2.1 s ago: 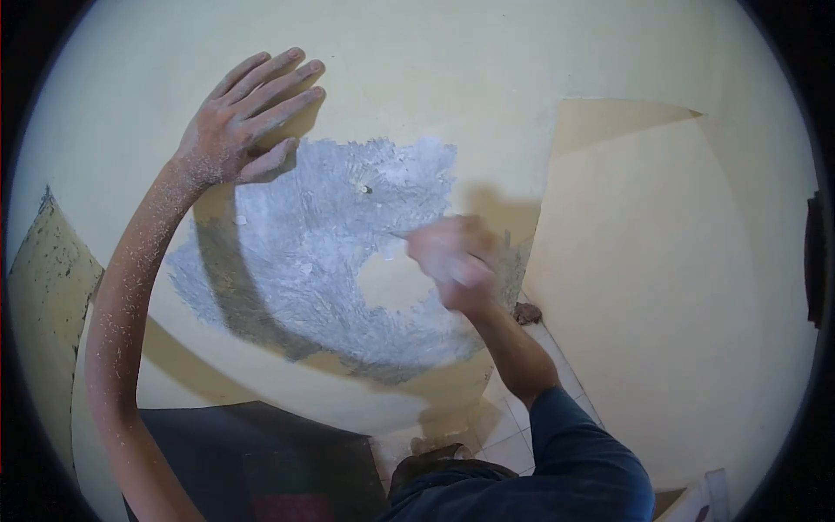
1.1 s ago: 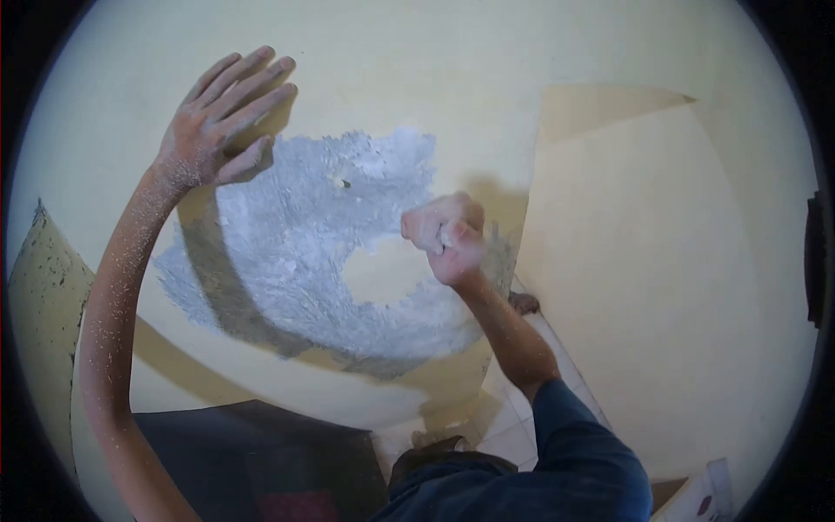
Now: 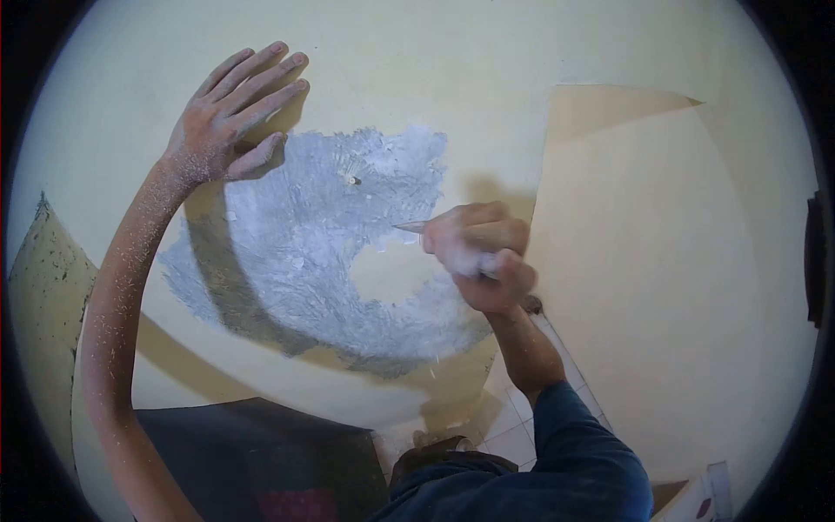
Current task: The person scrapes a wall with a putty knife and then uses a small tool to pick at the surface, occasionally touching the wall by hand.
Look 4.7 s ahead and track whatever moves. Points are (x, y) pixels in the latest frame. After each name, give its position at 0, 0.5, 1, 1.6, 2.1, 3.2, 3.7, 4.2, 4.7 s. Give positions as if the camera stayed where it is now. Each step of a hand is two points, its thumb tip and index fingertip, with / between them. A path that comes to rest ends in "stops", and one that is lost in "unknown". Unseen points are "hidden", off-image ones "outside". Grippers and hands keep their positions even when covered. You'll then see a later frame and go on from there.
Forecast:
metal putty knife: (420, 228) (409, 239) (403, 236) (419, 257) (385, 243) (508, 327) (547, 355) (559, 365) (541, 342)
left hand: (266, 120)/(300, 78) (268, 120)/(301, 80) (265, 119)/(297, 77) (271, 124)/(298, 82) (275, 127)/(300, 87) (284, 153)/(294, 111) (411, 247)/(417, 222) (412, 246)/(420, 230) (429, 363)/(434, 354)
right hand: (452, 241)/(452, 256) (449, 254)/(442, 275) (438, 255)/(438, 266) (422, 254)/(429, 268) (442, 263)/(437, 276) (578, 337)/(544, 354) (598, 358)/(574, 377) (606, 364)/(584, 384) (604, 344)/(573, 366)

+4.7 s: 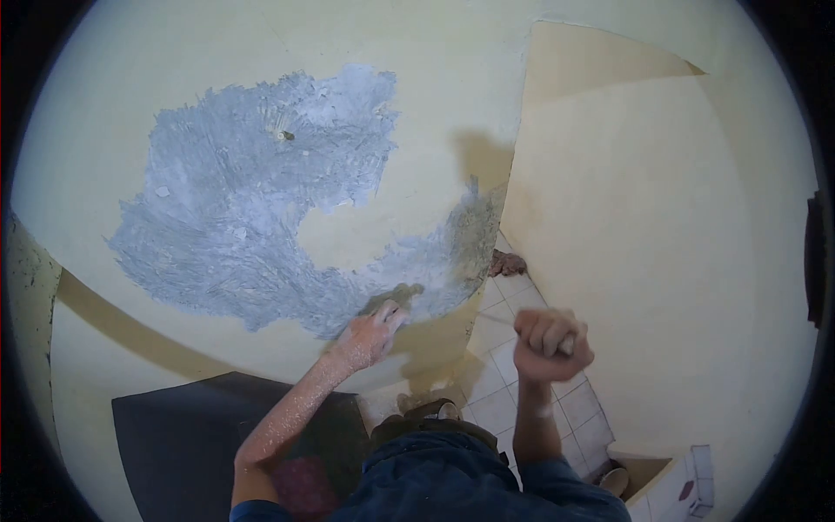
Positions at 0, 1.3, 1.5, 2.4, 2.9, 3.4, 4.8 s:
metal putty knife: (514, 325) (383, 186) (400, 189) (413, 211) (371, 207) (362, 216) (331, 217)
left hand: (394, 336)/(399, 326) (163, 134)/(134, 83) (163, 138)/(140, 81) (155, 131)/(147, 71) stops
right hand: (590, 334)/(552, 355) (445, 192)/(444, 215) (474, 199)/(466, 222) (414, 209)/(425, 224) (425, 219)/(425, 238) (399, 233)/(411, 243) (370, 230)/(386, 239)

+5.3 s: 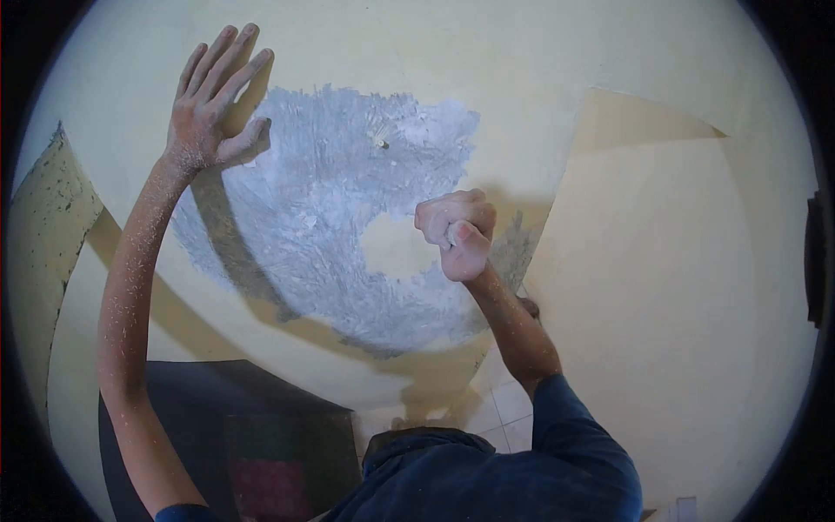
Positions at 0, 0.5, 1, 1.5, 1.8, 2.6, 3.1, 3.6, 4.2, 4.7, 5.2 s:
metal putty knife: (449, 232) (451, 221) (452, 232) (449, 229) (421, 213) (404, 229) (358, 232) (347, 247) (400, 223) (428, 225) (434, 224)
left hand: (261, 107)/(269, 50) (261, 109)/(273, 51) (253, 108)/(266, 49) (258, 106)/(268, 48) (257, 105)/(265, 48) (257, 110)/(267, 50) (267, 137)/(265, 57) (257, 134)/(253, 57) (250, 117)/(257, 59) (258, 115)/(261, 55) (263, 117)/(262, 54)
right hand: (462, 223)/(453, 243) (464, 212)/(461, 236) (476, 231)/(466, 247) (465, 223)/(457, 243) (439, 226)/(448, 242) (416, 222)/(420, 243) (388, 236)/(403, 251) (379, 237)/(389, 254) (476, 247)/(462, 262) (500, 267)/(473, 273) (480, 245)/(467, 254)

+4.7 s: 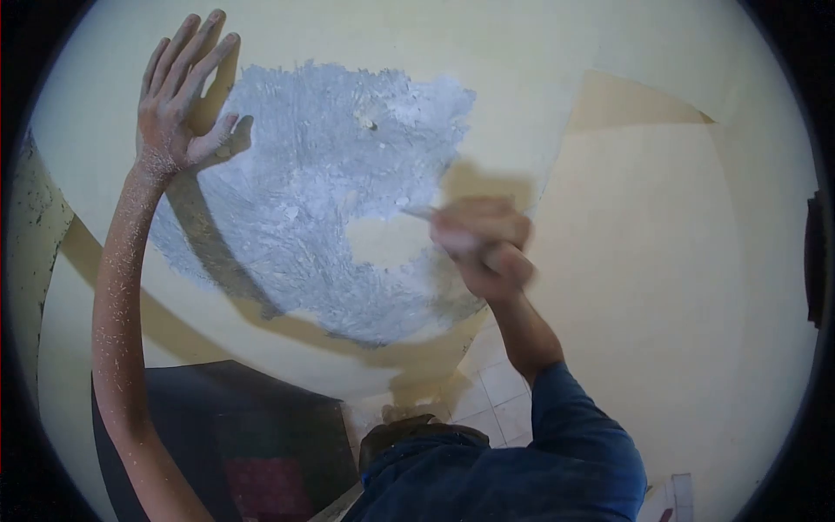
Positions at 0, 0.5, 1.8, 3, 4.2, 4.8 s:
metal putty knife: (428, 214) (433, 212) (403, 252) (414, 242) (381, 235) (364, 235)
left hand: (232, 98)/(236, 30) (237, 99)/(237, 29) (235, 111)/(237, 42) (235, 107)/(232, 40) (232, 110)/(232, 45) (234, 128)/(219, 55)
right hand: (515, 260)/(477, 264) (488, 235)/(468, 244) (418, 264)/(428, 275) (475, 274)/(452, 282) (448, 273)/(432, 274) (444, 281)/(424, 282)

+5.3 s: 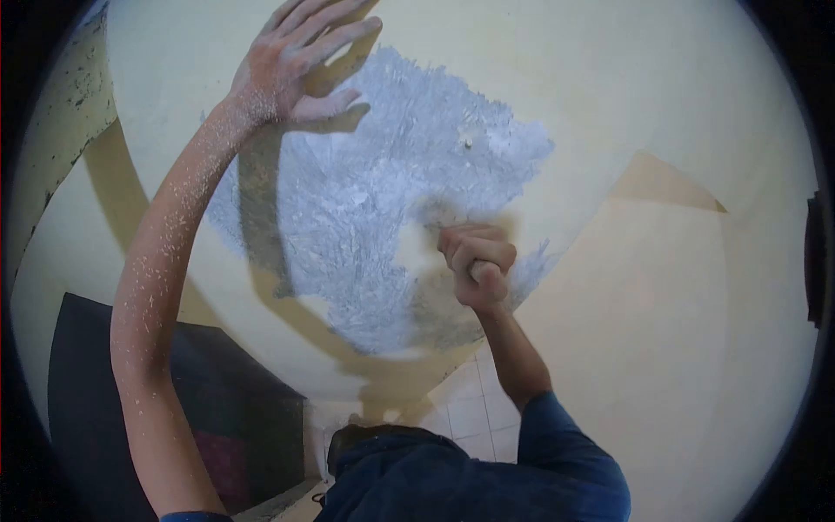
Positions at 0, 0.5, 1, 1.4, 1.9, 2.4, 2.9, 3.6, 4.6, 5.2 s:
metal putty knife: (444, 228) (465, 270) (487, 351) (407, 338) (392, 318) (370, 313) (338, 273) (368, 268) (379, 278) (437, 329)
left hand: (352, 101)/(365, 24) (344, 80)/(361, 22) (450, 336)/(468, 334) (411, 286)/(421, 300) (381, 272)/(381, 287) (389, 280)/(370, 293) (374, 239)/(351, 243) (395, 241)/(373, 250) (386, 246)/(370, 264) (399, 325)/(390, 327)
right hand: (481, 259)/(469, 271) (540, 292)/(500, 296) (558, 367)/(533, 375) (422, 372)/(413, 355) (393, 337)/(385, 330) (369, 325)/(351, 326) (334, 275)/(313, 259) (355, 281)/(333, 271) (367, 297)/(350, 302) (510, 329)/(489, 324)

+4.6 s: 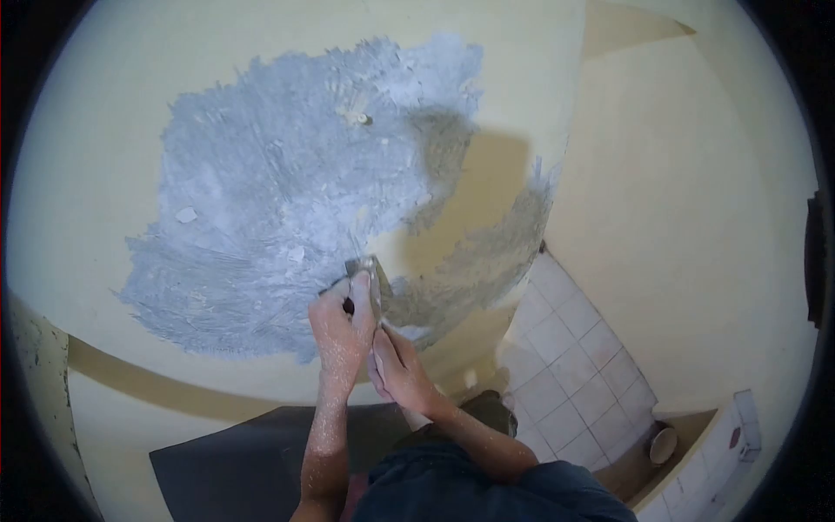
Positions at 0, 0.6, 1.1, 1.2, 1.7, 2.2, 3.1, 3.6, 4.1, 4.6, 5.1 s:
metal putty knife: (374, 313) (462, 340) (514, 375) (521, 374) (490, 273) (432, 269) (413, 256) (389, 261) (371, 271) (366, 278) (384, 281)
left hand: (359, 278)/(357, 304) (421, 355)/(415, 358) (277, 311)/(280, 303) (201, 261)/(202, 248) (195, 176)/(158, 104) (188, 176)/(155, 111) (181, 178)/(154, 108) stops
right hand: (374, 339)/(362, 351) (545, 303)/(518, 306) (649, 343)/(591, 393) (648, 341)/(595, 388) (545, 218)/(536, 273) (446, 252)/(465, 273) (442, 283)/(465, 291) (434, 301)/(460, 307) (409, 315)/(438, 321) (412, 318)/(436, 317) (468, 314)/(477, 319)

